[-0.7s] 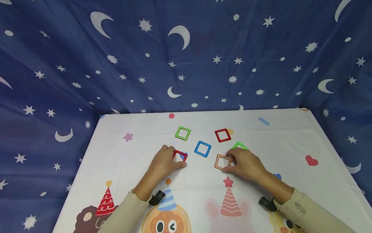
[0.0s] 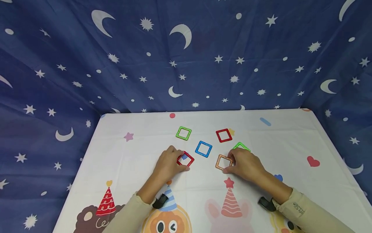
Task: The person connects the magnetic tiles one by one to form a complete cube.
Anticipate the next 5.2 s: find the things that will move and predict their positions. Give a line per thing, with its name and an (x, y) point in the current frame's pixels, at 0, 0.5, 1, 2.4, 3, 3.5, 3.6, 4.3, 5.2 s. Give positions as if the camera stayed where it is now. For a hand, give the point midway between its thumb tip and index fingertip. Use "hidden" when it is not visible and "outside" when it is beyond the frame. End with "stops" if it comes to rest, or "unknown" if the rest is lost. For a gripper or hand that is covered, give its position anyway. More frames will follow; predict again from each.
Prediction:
red square magnetic tile: (185, 160) (194, 163) (196, 165) (208, 168) (209, 169) (207, 170) (206, 170) (209, 171) (210, 172)
orange square magnetic tile: (224, 163) (225, 165) (225, 167) (218, 163) (214, 162) (207, 160) (206, 160) (205, 161) (204, 163)
left hand: (186, 161) (193, 162) (193, 166) (205, 170) (204, 171) (203, 161) (203, 160) (202, 164) (201, 170)
right hand: (226, 166) (228, 167) (229, 166) (218, 166) (214, 165) (209, 162) (208, 161) (211, 155) (244, 149)

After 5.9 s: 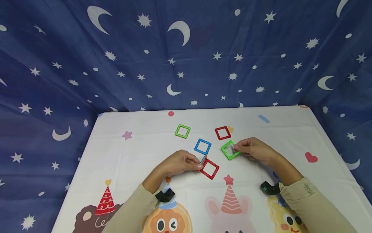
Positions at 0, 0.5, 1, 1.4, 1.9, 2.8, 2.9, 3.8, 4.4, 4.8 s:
orange square magnetic tile: (203, 161) (203, 161) (204, 160) (202, 164) (199, 168) (198, 170) (198, 169) (200, 167) stops
green square magnetic tile: (230, 150) (216, 158) (213, 160) (211, 159) (207, 161) (206, 161) (206, 160) (204, 156) (204, 152) (204, 153)
blue square magnetic tile: (203, 146) (203, 146) (203, 146) (203, 146) (203, 146) (203, 147) (203, 147) (214, 143) (220, 152) (217, 155)
left hand: (201, 168) (201, 168) (201, 168) (199, 165) (202, 158) (200, 161) (200, 161) (199, 158) (199, 154) (200, 154)
right hand: (233, 150) (219, 160) (215, 162) (216, 162) (210, 161) (205, 145) (205, 145) (216, 145) (221, 153) (220, 157)

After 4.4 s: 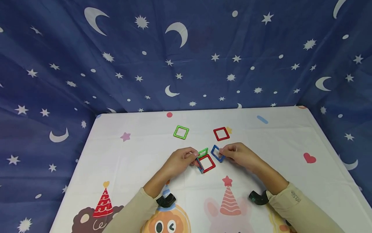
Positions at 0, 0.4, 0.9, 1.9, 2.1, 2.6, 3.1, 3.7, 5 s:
orange square magnetic tile: (199, 166) (200, 166) (200, 166) (207, 166) stops
blue square magnetic tile: (218, 153) (215, 156) (213, 156) (207, 150) stops
red square magnetic tile: (221, 134) (221, 134) (221, 134) (221, 134) (221, 134) (221, 134) (221, 134) (221, 134) (219, 153)
right hand: (219, 154) (219, 158) (214, 160) (208, 150) (207, 149) (205, 147) (216, 132) (222, 130) (221, 159)

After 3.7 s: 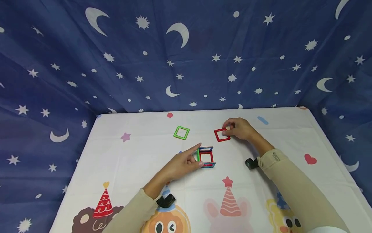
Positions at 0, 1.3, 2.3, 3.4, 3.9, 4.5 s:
red square magnetic tile: (222, 135) (220, 154) (215, 156) stops
right hand: (222, 131) (221, 159) (214, 158) (211, 156) (206, 144) (187, 129)

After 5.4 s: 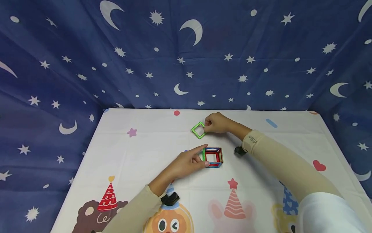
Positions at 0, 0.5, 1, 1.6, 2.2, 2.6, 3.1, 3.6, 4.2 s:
green square magnetic tile: (199, 130) (215, 139) (216, 153) stops
right hand: (206, 130) (219, 137) (218, 149) (212, 148) (214, 160) (215, 164) (216, 163) (214, 144) (208, 149)

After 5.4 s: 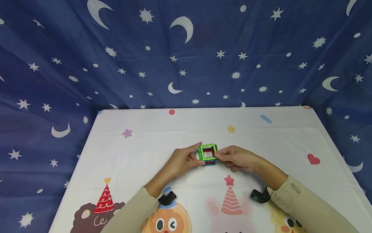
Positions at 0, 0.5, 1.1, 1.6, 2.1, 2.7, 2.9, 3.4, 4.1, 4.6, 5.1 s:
left hand: (202, 152) (205, 157) (205, 160) (205, 160) (204, 153) stops
right hand: (214, 159) (212, 159) (212, 158) (214, 154) (211, 154) (213, 155) (213, 155) (211, 153) (214, 153) (214, 154) (215, 150)

